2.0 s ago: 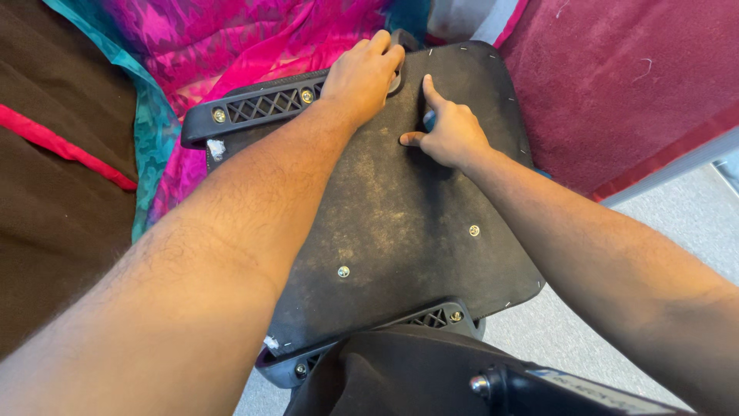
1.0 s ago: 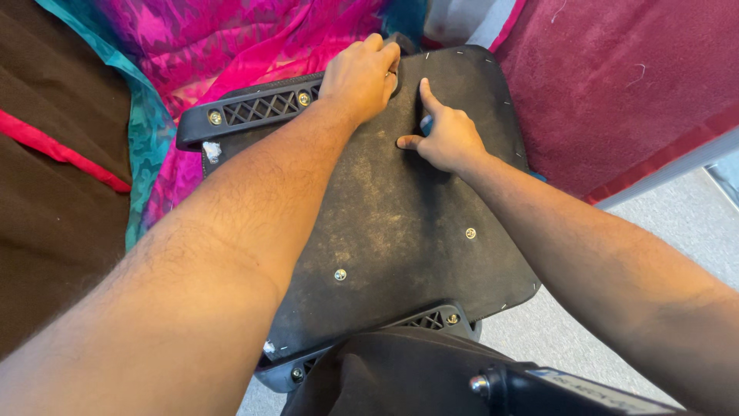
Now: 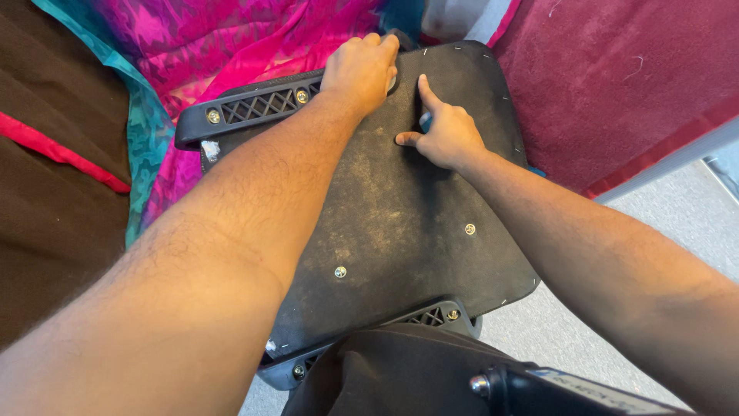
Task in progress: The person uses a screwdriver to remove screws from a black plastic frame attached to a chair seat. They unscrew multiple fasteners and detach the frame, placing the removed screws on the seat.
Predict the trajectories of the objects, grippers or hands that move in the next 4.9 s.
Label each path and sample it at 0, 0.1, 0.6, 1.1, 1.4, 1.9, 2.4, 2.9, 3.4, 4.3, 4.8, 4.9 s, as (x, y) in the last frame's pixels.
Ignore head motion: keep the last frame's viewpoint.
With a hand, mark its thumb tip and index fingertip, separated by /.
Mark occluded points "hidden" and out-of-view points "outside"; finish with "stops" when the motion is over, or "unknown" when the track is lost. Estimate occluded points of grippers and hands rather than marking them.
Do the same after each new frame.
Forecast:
blue-handled screwdriver: (425, 120) (424, 120) (424, 122) (427, 121) (429, 120) (427, 119) (425, 121) (427, 120) (429, 119) (346, 79) (306, 53) (308, 54)
left hand: (394, 70)/(387, 50) (398, 68)/(384, 43) (399, 71)/(383, 49) (402, 70)/(384, 46) (397, 71)/(388, 49) (397, 70)/(384, 49) (400, 72)/(383, 49) (396, 71)/(386, 49) (382, 30)/(368, 34) (267, 81)/(261, 76) (281, 97)/(274, 84) (281, 96)/(273, 83)
right hand: (396, 144)/(423, 73) (396, 144)/(423, 74) (395, 145)/(424, 74) (397, 144)/(426, 74) (399, 144)/(428, 72) (397, 144)/(426, 73) (396, 144)/(425, 73) (396, 143)/(426, 71) (398, 143)/(426, 73) (349, 21)/(349, 23) outside/(301, 13) (300, 0)/(301, 12)

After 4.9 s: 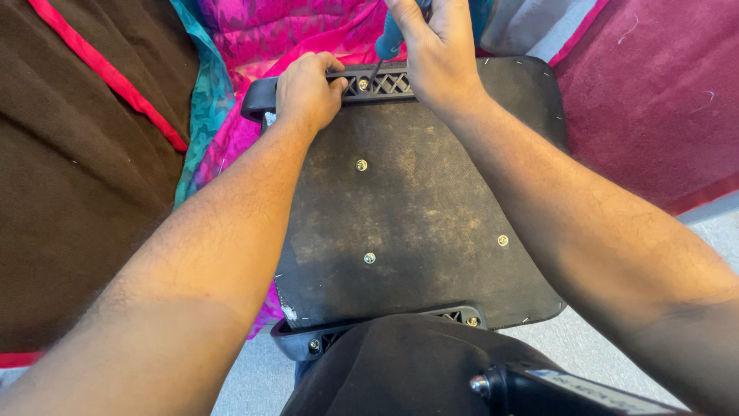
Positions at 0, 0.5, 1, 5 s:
left hand: (344, 84)/(338, 70) (343, 83)/(337, 71) (342, 82)/(338, 69) (390, 68)/(370, 58)
right hand: outside/(390, 3) outside/(387, 2) (372, 13)/(383, 3) outside/(390, 18)

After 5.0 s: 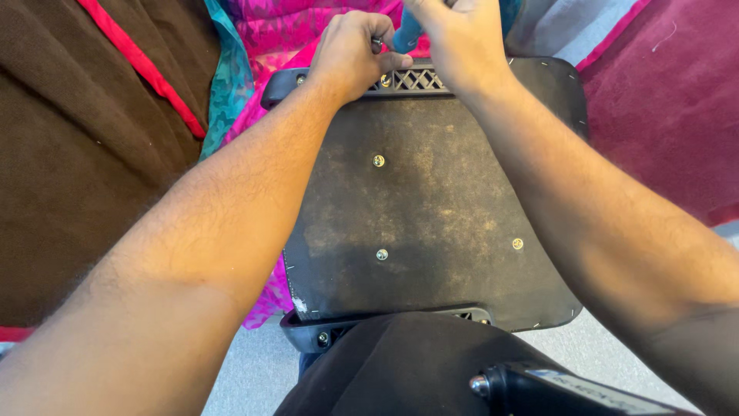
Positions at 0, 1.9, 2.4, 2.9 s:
left hand: (408, 64)/(388, 53) (372, 98)/(357, 61) stops

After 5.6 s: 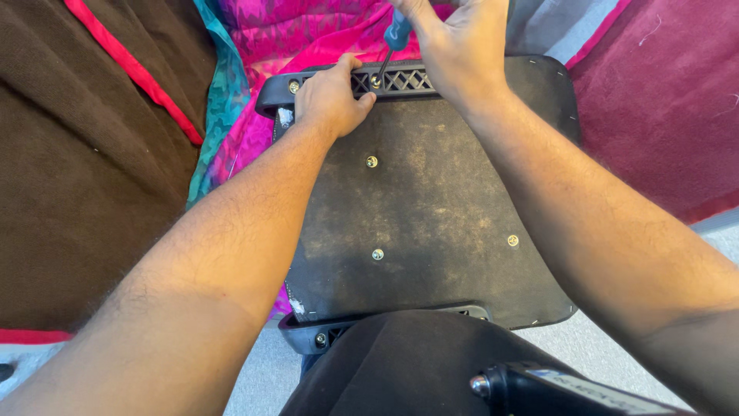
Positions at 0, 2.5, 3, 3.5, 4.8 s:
brass screw: hidden (371, 6) hidden hidden (345, 34)
left hand: (372, 98)/(354, 66) (411, 28)/outside (415, 38)/outside (415, 34)/outside (367, 51)/(373, 34)

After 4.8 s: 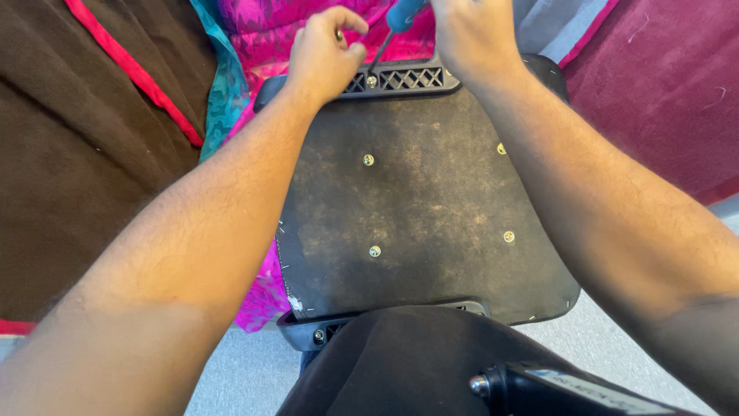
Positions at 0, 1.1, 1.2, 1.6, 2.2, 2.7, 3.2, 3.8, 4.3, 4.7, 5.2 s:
blue-handled screwdriver: (400, 18) (473, 185) stops
left hand: (361, 53)/(366, 36) (379, 82)/(360, 73) (379, 81)/(357, 72) (379, 84)/(364, 73) (377, 89)/(365, 75) (375, 89)/(365, 77) (380, 86)/(363, 72) (378, 93)/(366, 72) (380, 84)/(365, 70) stops
right hand: outside (449, 128)/(463, 104) (449, 129)/(462, 106) (450, 129)/(461, 110) stops

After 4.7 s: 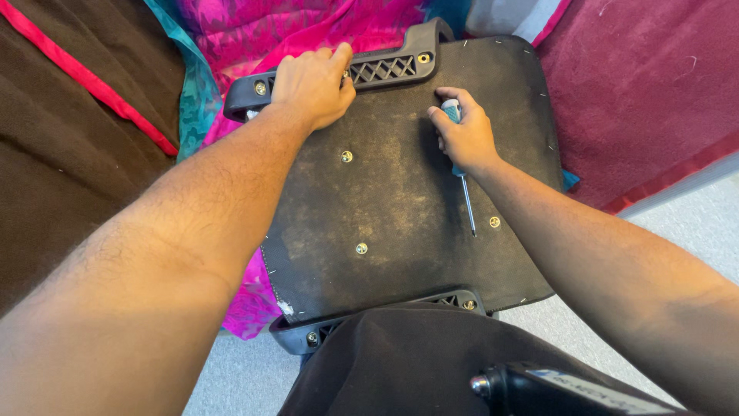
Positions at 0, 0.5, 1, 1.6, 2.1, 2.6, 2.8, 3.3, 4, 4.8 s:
blue-handled screwdriver: (460, 169) (459, 168) (461, 167) (459, 165) (456, 163) (276, 61) (218, 36) (195, 24) (143, 27) (140, 31)
black chair seat with armrests: (404, 188) (404, 188) (404, 188) (404, 188) (404, 188) (368, 183) (354, 178) stops
brass screw: (346, 74) (345, 72) (331, 37) (241, 156) (219, 175) hidden hidden hidden hidden hidden
left hand: (350, 78)/(340, 56) (354, 74)/(336, 55) (316, 25)/(318, 48) (233, 141)/(239, 137) (218, 157)/(218, 152) (208, 93)/(230, 128) (199, 83)/(233, 110) (204, 83)/(229, 114) (206, 84)/(227, 114) (208, 86)/(225, 106)
right hand: (429, 112)/(436, 93) (430, 112)/(437, 93) (430, 111)/(436, 91) (431, 106)/(437, 90) (434, 99)/(438, 90) (281, 2)/(284, 22) (233, 1)/(235, 25) outside/(213, 14) outside outside

